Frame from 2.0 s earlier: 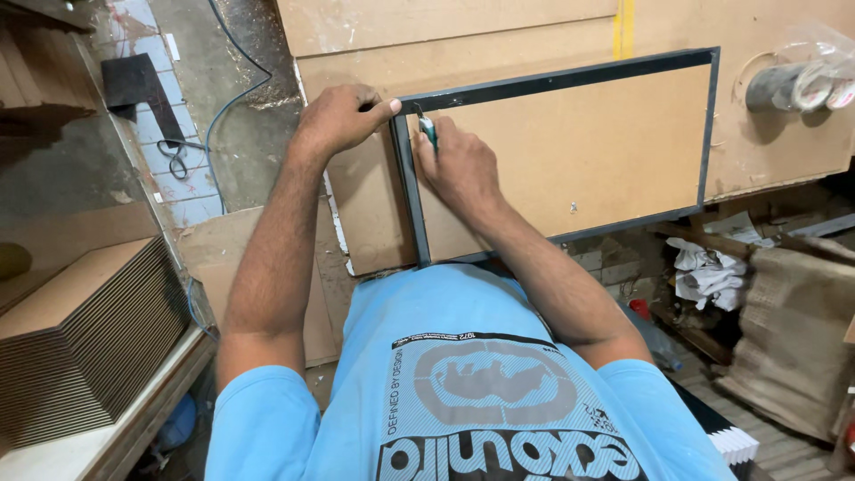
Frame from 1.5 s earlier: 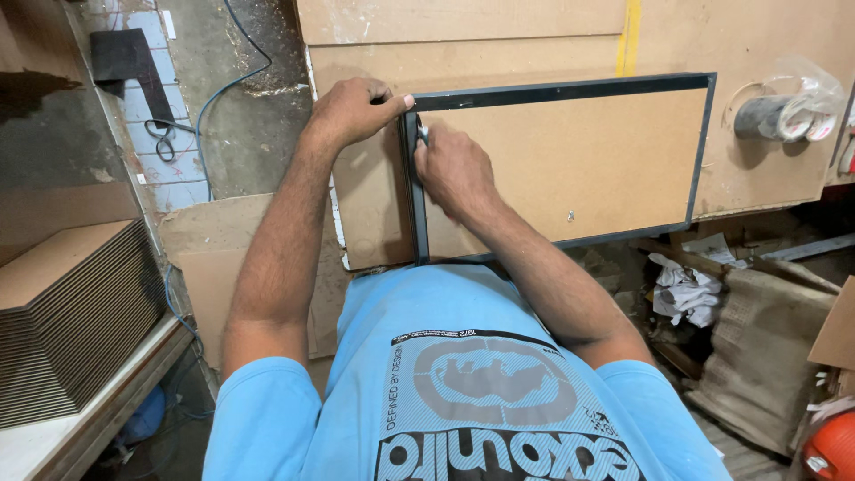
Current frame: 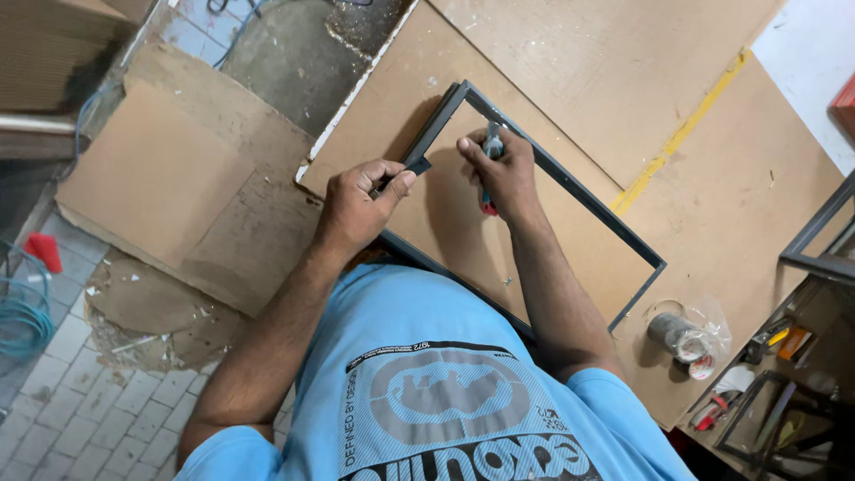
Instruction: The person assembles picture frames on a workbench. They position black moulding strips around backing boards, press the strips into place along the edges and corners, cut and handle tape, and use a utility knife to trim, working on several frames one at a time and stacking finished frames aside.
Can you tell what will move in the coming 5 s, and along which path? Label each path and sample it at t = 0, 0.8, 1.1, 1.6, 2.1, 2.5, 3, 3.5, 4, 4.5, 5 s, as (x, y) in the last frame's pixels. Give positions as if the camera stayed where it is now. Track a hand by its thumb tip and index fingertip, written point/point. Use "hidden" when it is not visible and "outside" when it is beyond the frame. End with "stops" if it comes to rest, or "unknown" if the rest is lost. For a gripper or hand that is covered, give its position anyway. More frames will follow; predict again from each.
teal and red utility knife: (492, 163) (500, 115) (485, 96) (478, 97) (478, 95) (478, 106) (388, 221) (388, 230) (403, 245) (392, 205) (438, 266)
roll of black tape: (382, 184) (353, 255) (342, 256) (335, 252) (332, 255) (340, 250) (346, 246) (352, 239) (356, 238) (344, 233) (372, 240)
left hand: (411, 177)/(408, 175) (369, 245)/(363, 237) (362, 239)/(358, 237) (356, 235)/(355, 243) (350, 240)/(348, 249) (355, 237)/(349, 254) (364, 235)/(354, 248) (367, 225)/(359, 238) (372, 225)/(362, 239) (355, 232)/(347, 235) (390, 249)/(382, 248)
right hand: (460, 140)/(464, 146) (465, 110)/(479, 111) (456, 98)/(468, 93) (446, 97)/(463, 101) (446, 101)/(475, 98) (454, 101)/(482, 102) (365, 231)/(391, 223) (383, 236)/(400, 233) (402, 248)/(416, 244) (366, 219)/(402, 210) (417, 252)/(419, 242)

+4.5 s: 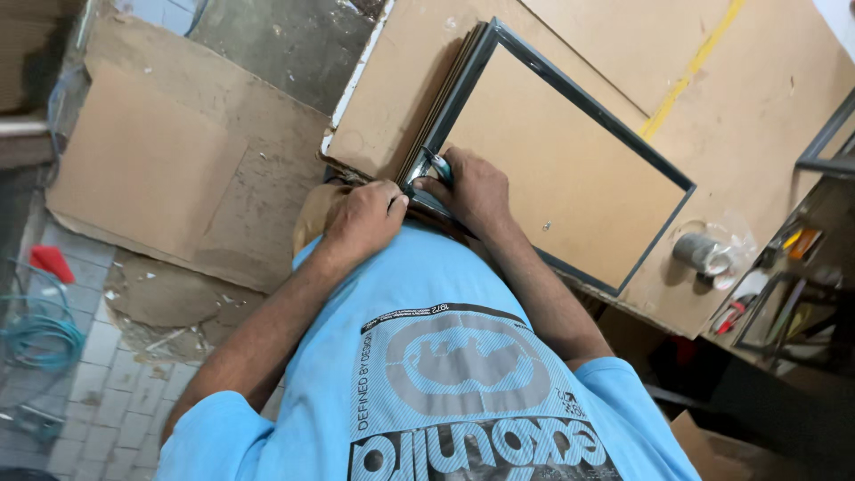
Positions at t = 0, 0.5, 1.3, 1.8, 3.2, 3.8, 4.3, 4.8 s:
teal and red utility knife: (438, 167) (499, 222) (625, 337) (634, 324) (574, 307) (568, 302) (566, 300) (474, 262)
roll of black tape: (394, 202) (439, 206) (492, 238) (499, 237) (477, 214) (396, 180) (390, 176) (384, 167)
left hand: (406, 199)/(396, 203) (458, 213)/(447, 212) (506, 253)/(492, 243) (514, 249)/(498, 242) (490, 226)/(489, 219) (416, 197)/(400, 195) (410, 192)/(393, 190) (407, 193)/(387, 185)
right hand: (415, 184)/(447, 171) (479, 212)/(475, 201) (619, 317)/(617, 323) (630, 306)/(631, 310) (569, 299)/(628, 299) (563, 296)/(611, 286) (562, 293)/(610, 283) (490, 246)/(535, 245)

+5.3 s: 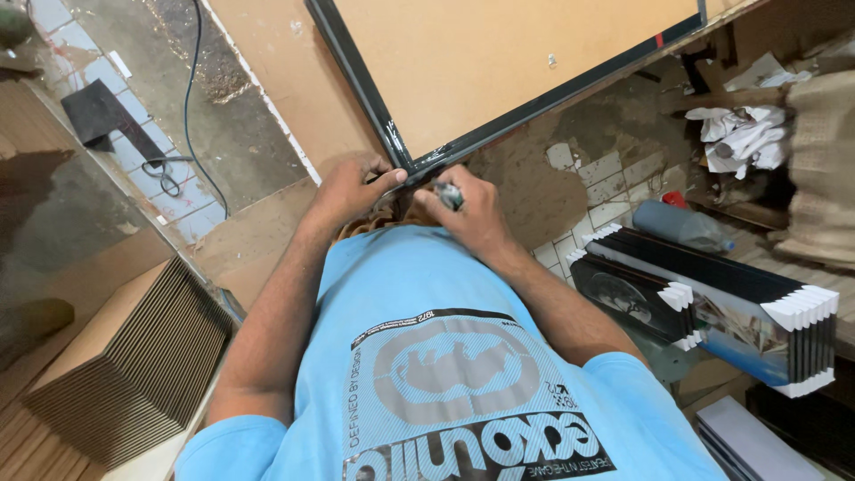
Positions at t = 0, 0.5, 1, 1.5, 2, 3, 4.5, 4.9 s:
teal and red utility knife: (449, 196) (417, 187) (423, 185) (409, 166) (589, 172) outside outside outside
roll of black tape: (373, 176) (370, 181) (361, 180) (380, 206) (534, 207) (787, 82) (728, 27) (731, 27)
left hand: (403, 177)/(388, 180) (396, 173)/(388, 178) (389, 173)/(378, 182) (398, 201)/(389, 198) (557, 206)/(541, 199) (818, 79)/(803, 72) outside/(720, 5) outside/(729, 0)
right hand: (421, 194)/(439, 185) (411, 194)/(430, 197) (414, 195)/(436, 196) (395, 185)/(426, 170) (578, 184)/(565, 172) (816, 95)/(818, 68) outside outside

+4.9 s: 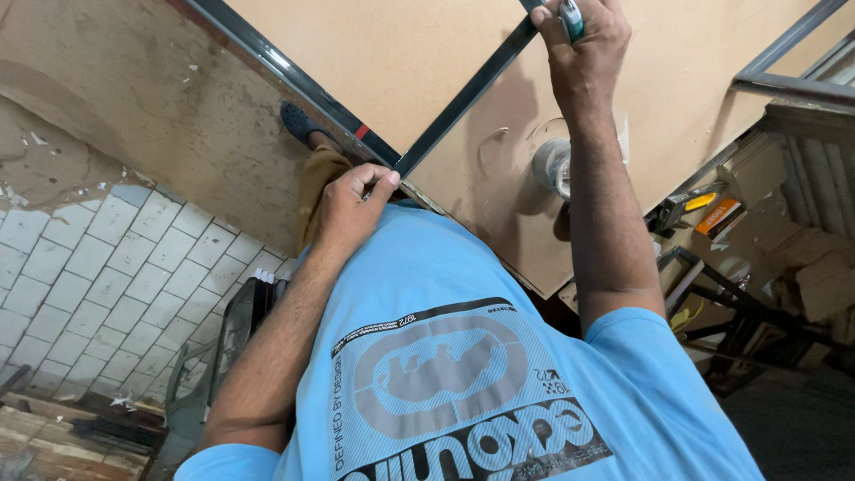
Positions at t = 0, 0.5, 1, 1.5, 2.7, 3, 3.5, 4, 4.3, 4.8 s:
teal and red utility knife: (570, 19) (577, 21) (437, 170) (427, 186) (449, 206) (472, 177) (439, 157) (525, 74) outside (482, 43)
roll of black tape: (366, 194) (370, 188) (378, 182) (385, 182) (340, 158) outside outside outside outside outside
black picture frame with brown backing board: (374, 47) (374, 47) (374, 47) (374, 47) (374, 47) (374, 47) outside outside outside outside
left hand: (395, 177)/(392, 179) (395, 172)/(391, 181) (404, 172)/(395, 178) (406, 171)/(403, 173) (366, 152)/(360, 140) outside outside outside outside outside
right hand: (539, 10)/(555, 21) (538, 8)/(556, 9) (407, 168)/(430, 177) (427, 197)/(439, 192) (446, 215)/(449, 203) (444, 172)/(460, 173) (412, 138)/(424, 147) (521, 32)/(529, 33) outside outside

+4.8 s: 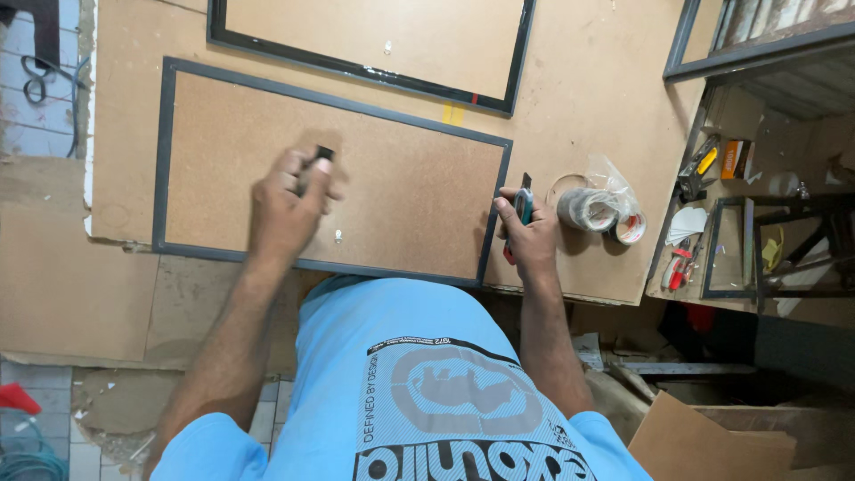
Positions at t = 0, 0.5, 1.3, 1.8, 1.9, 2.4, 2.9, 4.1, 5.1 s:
teal and red utility knife: (520, 216) (564, 266) (562, 156) (548, 152) (547, 151) (544, 151) (518, 259) (518, 291) (456, 334)
roll of black tape: (311, 174) (511, 290) (496, 313) (488, 308) (487, 308) (486, 307) (484, 310) (484, 322) (402, 325)
left hand: (323, 165)/(326, 165) (531, 283)/(522, 276) (505, 301)/(496, 298) (499, 293)/(496, 297) (500, 291)/(496, 294) (498, 292)/(493, 295) (496, 298)/(493, 304) (497, 313)/(494, 326) (416, 332)/(411, 322)
right hand: (498, 200)/(499, 194) (535, 280)/(537, 265) (538, 166)/(544, 163) (526, 163)/(532, 158) (524, 161)/(531, 160) (523, 162)/(534, 157) (499, 271)/(523, 271) (498, 309)/(517, 297) (429, 328)/(429, 331)

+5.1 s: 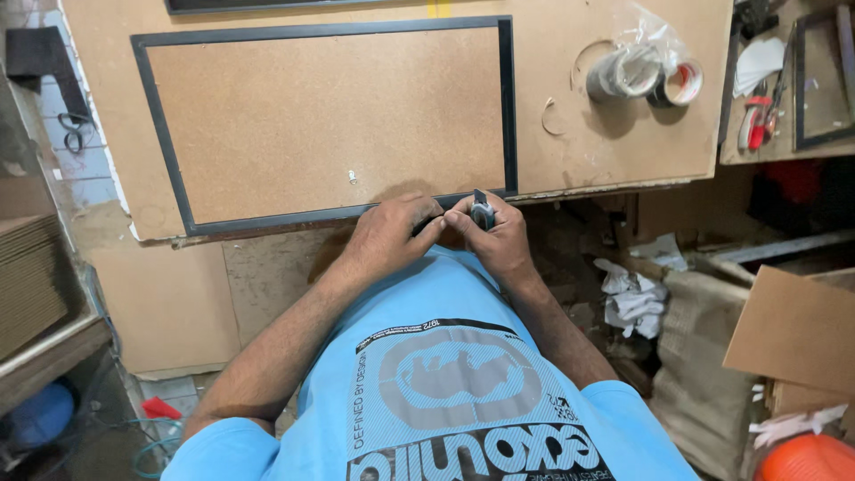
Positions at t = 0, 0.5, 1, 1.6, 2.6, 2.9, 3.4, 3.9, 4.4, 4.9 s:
teal and red utility knife: (482, 215) (499, 227) (439, 276) (460, 274) (451, 255) (462, 254) (449, 246) (429, 153) (393, 115) (393, 115)
roll of black tape: (422, 224) (335, 242) (347, 258) (361, 257) (370, 246) (363, 236) (369, 242) (358, 229) (316, 209) (306, 211)
left hand: (438, 226)/(433, 221) (348, 243)/(352, 214) (378, 290)/(359, 321) (390, 286)/(380, 339) (407, 295)/(402, 314) (404, 271)/(399, 304) (410, 297)/(408, 316) (385, 252)/(367, 281) (357, 253)/(333, 286) (354, 248)/(337, 286)
right hand: (449, 215)/(452, 221) (471, 218)/(475, 209) (386, 295)/(387, 244) (417, 279)/(407, 256) (415, 258)/(414, 263) (421, 245)/(410, 239) (413, 252)/(417, 257) (402, 166)/(426, 136) (346, 260)/(385, 201) (334, 252)/(357, 221)

